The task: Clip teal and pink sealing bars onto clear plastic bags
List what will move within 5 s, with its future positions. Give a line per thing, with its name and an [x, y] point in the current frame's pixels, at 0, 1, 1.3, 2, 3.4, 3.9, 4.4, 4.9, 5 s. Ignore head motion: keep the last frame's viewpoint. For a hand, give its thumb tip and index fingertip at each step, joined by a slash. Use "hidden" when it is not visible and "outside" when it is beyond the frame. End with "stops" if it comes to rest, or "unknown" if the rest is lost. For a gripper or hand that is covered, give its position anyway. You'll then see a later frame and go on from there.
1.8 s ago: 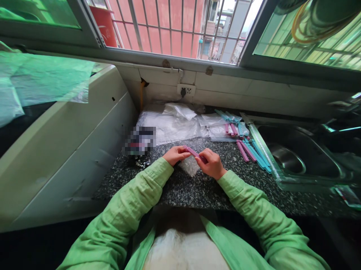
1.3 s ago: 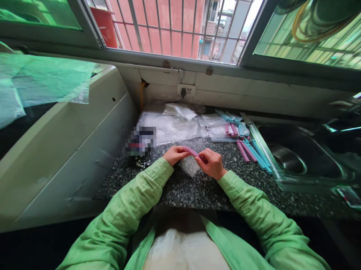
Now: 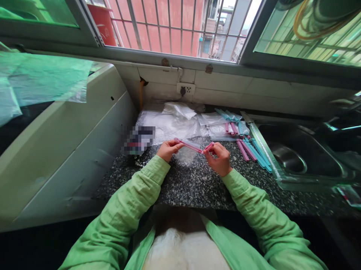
small clear plastic bag: [187, 153] [183, 150] [183, 150] [187, 151] [187, 109] [184, 111] stops
left hand: [185, 145]/[184, 145] [180, 140]/[176, 141] [180, 140]/[176, 142] [184, 143]/[183, 144] [183, 100]/[182, 103] [176, 104]/[175, 104] [174, 101]/[174, 103] [179, 136]/[178, 143] [180, 138]/[179, 146]

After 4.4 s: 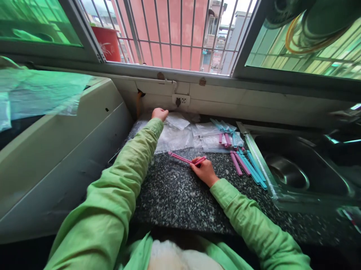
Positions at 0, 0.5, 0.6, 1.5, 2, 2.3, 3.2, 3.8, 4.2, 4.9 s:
pink sealing clip: [190, 162] [192, 163] [191, 163] [189, 164] [188, 163] [185, 163] [181, 162] stops
left hand: [167, 112]/[167, 114] [170, 147]/[169, 154] [170, 150]/[169, 157] [170, 149]/[167, 157] [169, 147]/[165, 155] [170, 149]/[166, 156] [175, 152]/[170, 160] [176, 153]/[171, 161] stops
right hand: [191, 164]/[191, 164] [192, 165]/[193, 164] [192, 165]/[193, 165] [190, 167]/[192, 165] [195, 165]/[194, 165] [194, 166]/[194, 165] [190, 168]/[189, 166] [188, 169]/[188, 168] [188, 169]/[187, 168] [187, 171]/[187, 170]

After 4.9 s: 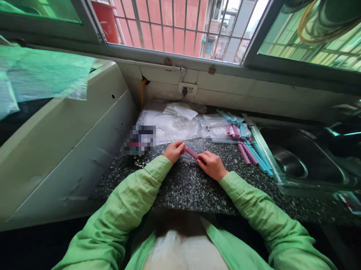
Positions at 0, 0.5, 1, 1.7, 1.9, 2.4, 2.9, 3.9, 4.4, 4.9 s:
left hand: [187, 144]/[183, 151] [186, 144]/[183, 151] [191, 147]/[186, 151] [191, 147]/[187, 149] [193, 148]/[188, 151] [193, 150]/[188, 152] [194, 151]/[189, 152] [191, 151]/[188, 152] [190, 150]/[188, 152] [189, 148]/[188, 151]

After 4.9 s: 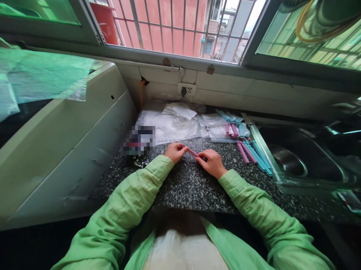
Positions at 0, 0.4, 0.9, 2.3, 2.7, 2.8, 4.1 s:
pink sealing clip: [192, 153] [194, 152] [208, 151] [240, 150] [240, 153] stops
left hand: [188, 148]/[187, 150] [189, 146]/[186, 148] [206, 150]/[199, 145] [236, 152]/[235, 144] [230, 125]/[226, 122] [227, 120]/[223, 117] [225, 111]/[220, 109]
right hand: [196, 158]/[197, 158] [197, 159]/[199, 158] [211, 158]/[213, 158] [239, 154]/[240, 153] [240, 134]/[241, 136] [237, 130]/[239, 131] [229, 118]/[230, 120]

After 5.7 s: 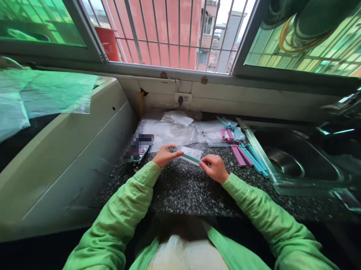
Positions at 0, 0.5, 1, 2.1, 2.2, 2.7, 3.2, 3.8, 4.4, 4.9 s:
teal sealing clip: [189, 157] [188, 159] [188, 160] [194, 151] [195, 151] [195, 152] [190, 156] stops
clear plastic bag with whitish patch: [190, 154] [190, 155] [190, 155] [190, 158] [191, 159] [187, 169] [184, 175] stops
left hand: [185, 153]/[177, 155] [186, 154]/[180, 157] [188, 155]/[181, 158] [189, 167]/[185, 165] [188, 169]/[183, 169] [183, 174]/[175, 174] [181, 144]/[182, 155] [182, 147]/[179, 156] stops
right hand: [199, 162]/[202, 165] [192, 162]/[193, 158] [189, 163]/[192, 162] [198, 157]/[200, 158] [199, 156]/[202, 157] [199, 158]/[201, 159] [195, 161]/[198, 162] stops

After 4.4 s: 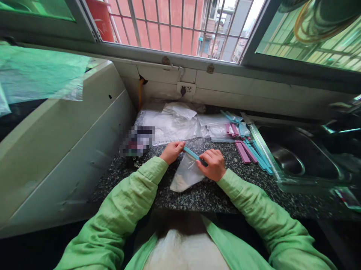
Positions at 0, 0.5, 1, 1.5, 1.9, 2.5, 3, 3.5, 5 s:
teal sealing clip: [192, 154] [192, 153] [192, 153] [193, 150] [192, 151] [193, 150] [197, 149] [200, 149] [205, 151]
clear plastic bag with whitish patch: [186, 173] [187, 173] [188, 173] [189, 171] [188, 171] [187, 170] [188, 168] [188, 166] [186, 160]
left hand: [187, 142]/[182, 151] [187, 141]/[182, 149] [187, 141]/[181, 149] [191, 153]/[188, 153] [191, 153]/[186, 154] [191, 152]/[185, 154] [190, 150]/[185, 153] [189, 149]/[185, 150] [184, 144]/[180, 144]
right hand: [197, 159]/[200, 160] [197, 159]/[200, 159] [197, 158]/[200, 157] [199, 156]/[202, 156] [198, 158]/[200, 156] [200, 156]/[201, 155] [203, 154]/[204, 153] [206, 153]/[207, 152] [215, 149]/[215, 150]

